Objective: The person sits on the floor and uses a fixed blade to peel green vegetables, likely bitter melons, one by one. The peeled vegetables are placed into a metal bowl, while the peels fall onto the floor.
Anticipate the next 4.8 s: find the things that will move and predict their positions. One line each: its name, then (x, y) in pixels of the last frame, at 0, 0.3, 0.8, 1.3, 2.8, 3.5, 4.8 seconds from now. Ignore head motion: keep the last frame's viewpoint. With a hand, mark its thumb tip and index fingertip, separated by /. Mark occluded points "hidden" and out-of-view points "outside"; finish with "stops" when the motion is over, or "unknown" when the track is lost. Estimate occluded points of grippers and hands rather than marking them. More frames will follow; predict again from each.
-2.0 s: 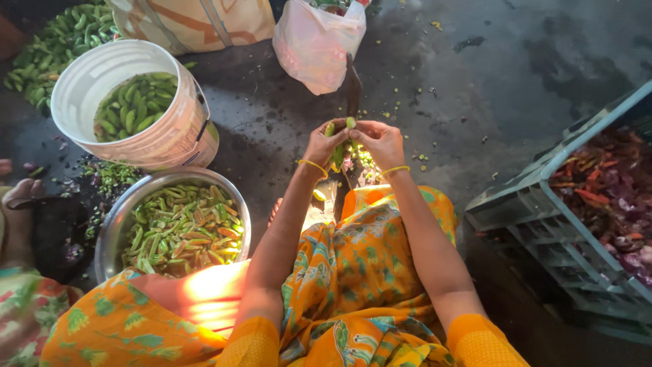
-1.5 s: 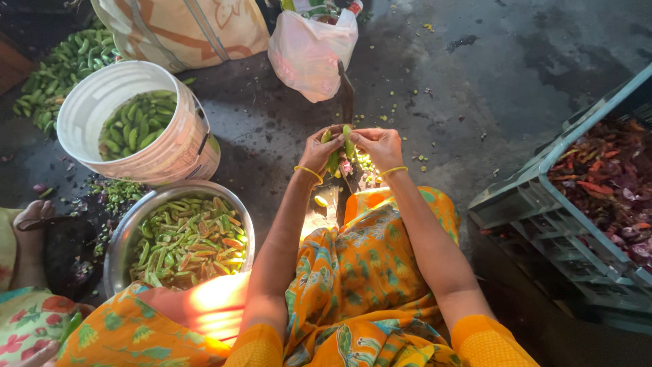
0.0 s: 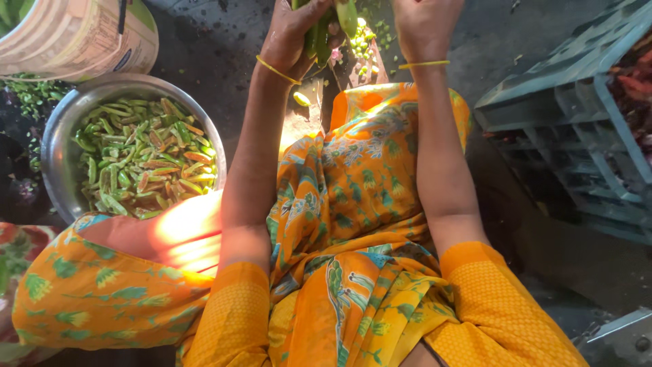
handful of small green gourds: (326, 22) (329, 17) (333, 10) (337, 1) (334, 11) outside outside
left hand: outside/(333, 6) outside outside outside outside outside outside
right hand: outside/(403, 3) outside (345, 17)/outside (351, 10)/outside (341, 12)/outside outside outside

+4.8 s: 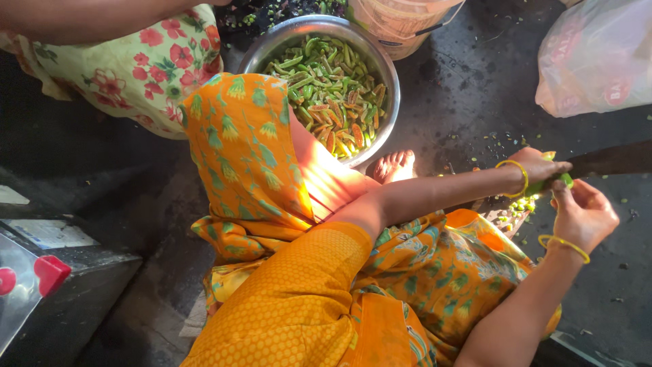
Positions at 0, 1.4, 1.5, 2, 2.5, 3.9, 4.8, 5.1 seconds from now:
handful of small green gourds: (550, 177) (556, 182) (554, 181) (555, 184) (542, 182) (511, 148) (537, 187) (546, 201)
left hand: (569, 165)/(554, 176) (579, 173)/(561, 184) (577, 170)/(562, 186) (580, 174)/(565, 188) (558, 172)/(548, 184) (517, 136)/(517, 146) (561, 179)/(551, 187) (564, 202)/(554, 204)
right hand: (558, 183)/(573, 180) (571, 195)/(594, 178) (565, 192)/(594, 176) (569, 201)/(612, 185) (553, 194)/(591, 184) (541, 212)/(569, 199) (572, 222)/(586, 228) (561, 215)/(593, 221)

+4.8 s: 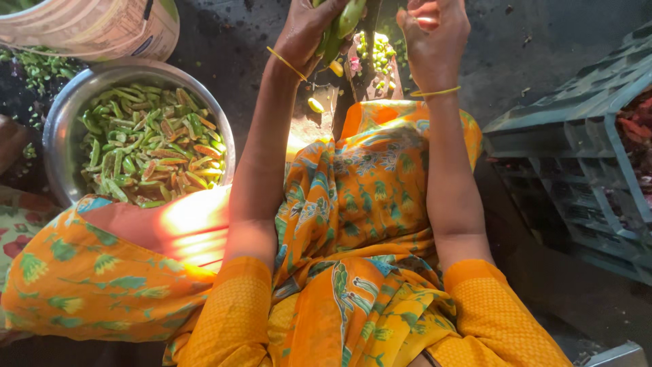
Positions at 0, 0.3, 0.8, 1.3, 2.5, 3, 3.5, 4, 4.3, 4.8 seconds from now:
handful of small green gourds: (340, 22) (357, 27) (360, 14) (363, 23) (354, 17) (360, 21) (368, 30) (371, 35) (358, 21) (359, 10)
left hand: outside/(351, 8) (368, 10)/(368, 20) (378, 25)/(379, 6) (379, 34)/(380, 16) (372, 23)/(370, 17) (378, 33)/(381, 13) (382, 38)/(384, 22) (381, 44)/(387, 23) (375, 29)/(380, 9) (374, 19)/(374, 5)
right hand: (400, 13)/(414, 6) (379, 25)/(402, 1) (383, 22)/(381, 8) (384, 28)/(374, 20) (420, 16)/(412, 26) (386, 25)/(381, 14) (388, 34)/(378, 24) (402, 35)/(387, 26) (418, 18)/(407, 15) (382, 22)/outside

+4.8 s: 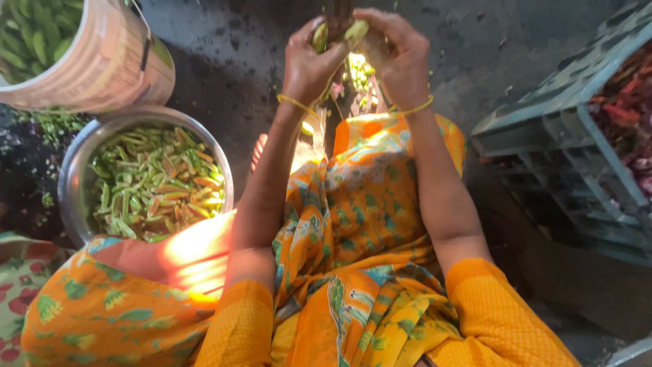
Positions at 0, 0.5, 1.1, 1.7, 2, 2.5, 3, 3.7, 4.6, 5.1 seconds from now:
handful of small green gourds: (334, 36) (335, 39) (337, 37) (334, 42) (335, 40) (336, 38) (333, 35) (351, 43) (335, 41) (343, 35)
right hand: (356, 43)/(360, 18) (353, 42)/(358, 18) (360, 41)/(365, 18) (377, 33)/(379, 13) (362, 43)/(369, 20) (356, 47)/(361, 25) (365, 36)/(373, 12) (361, 43)/(363, 19) (354, 48)/(354, 22) (362, 43)/(360, 21)

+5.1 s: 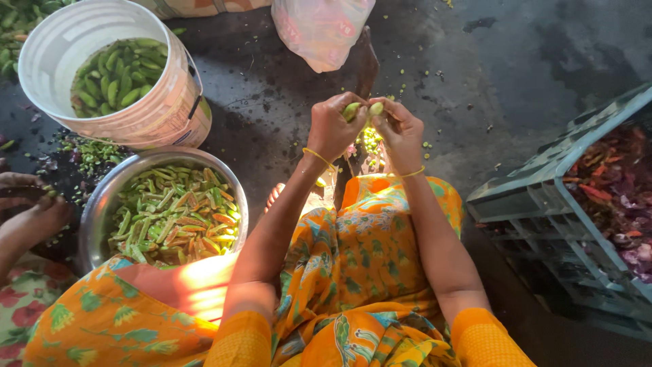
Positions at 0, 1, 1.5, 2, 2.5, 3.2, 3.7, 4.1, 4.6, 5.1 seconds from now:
handful of small green gourds: hidden hidden hidden hidden hidden (137, 91) (246, 94) (354, 117) stops
left hand: (366, 108)/(363, 103) (150, 116)/(152, 110) (159, 116)/(160, 112) (152, 108)/(156, 107) (150, 111)/(152, 109) (128, 71)/(116, 80) (241, 91)/(246, 79) (362, 118)/(357, 109) (360, 115)/(357, 106) (354, 116)/(351, 110)
right hand: (374, 117)/(374, 102) (178, 94)/(176, 93) (188, 102)/(189, 100) (193, 103)/(185, 99) (190, 106)/(188, 104) (159, 92)/(154, 89) (265, 95)/(259, 87) (371, 111)/(370, 103) (368, 106)/(368, 99) (364, 108)/(363, 102)

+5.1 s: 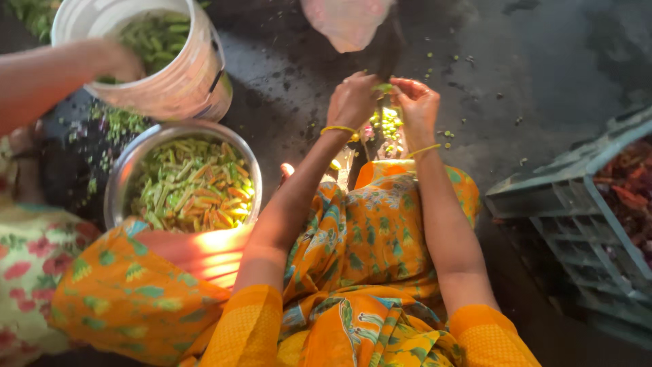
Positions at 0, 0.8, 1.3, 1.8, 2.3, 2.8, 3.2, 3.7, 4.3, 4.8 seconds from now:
handful of small green gourds: (380, 90) (372, 88) (381, 70) (379, 73) (378, 85) (384, 98) (382, 87) (384, 84) (387, 88) (382, 91)
left hand: (381, 92)/(379, 86) (381, 80)/(374, 81) (386, 68)/(381, 56) (384, 74)/(376, 65) (387, 85)/(378, 84) (391, 105)/(386, 85) (394, 93)/(392, 75) (395, 88)/(391, 78) (397, 91)/(392, 84) (389, 95)/(385, 96)
right hand: (392, 87)/(392, 80) (400, 85)/(398, 77) (398, 74)/(397, 68) (394, 74)/(395, 69) (403, 77)/(407, 74) (417, 86)/(411, 73) (398, 92)/(401, 77) (399, 87)/(402, 75) (404, 89)/(406, 78) (398, 91)/(397, 85)

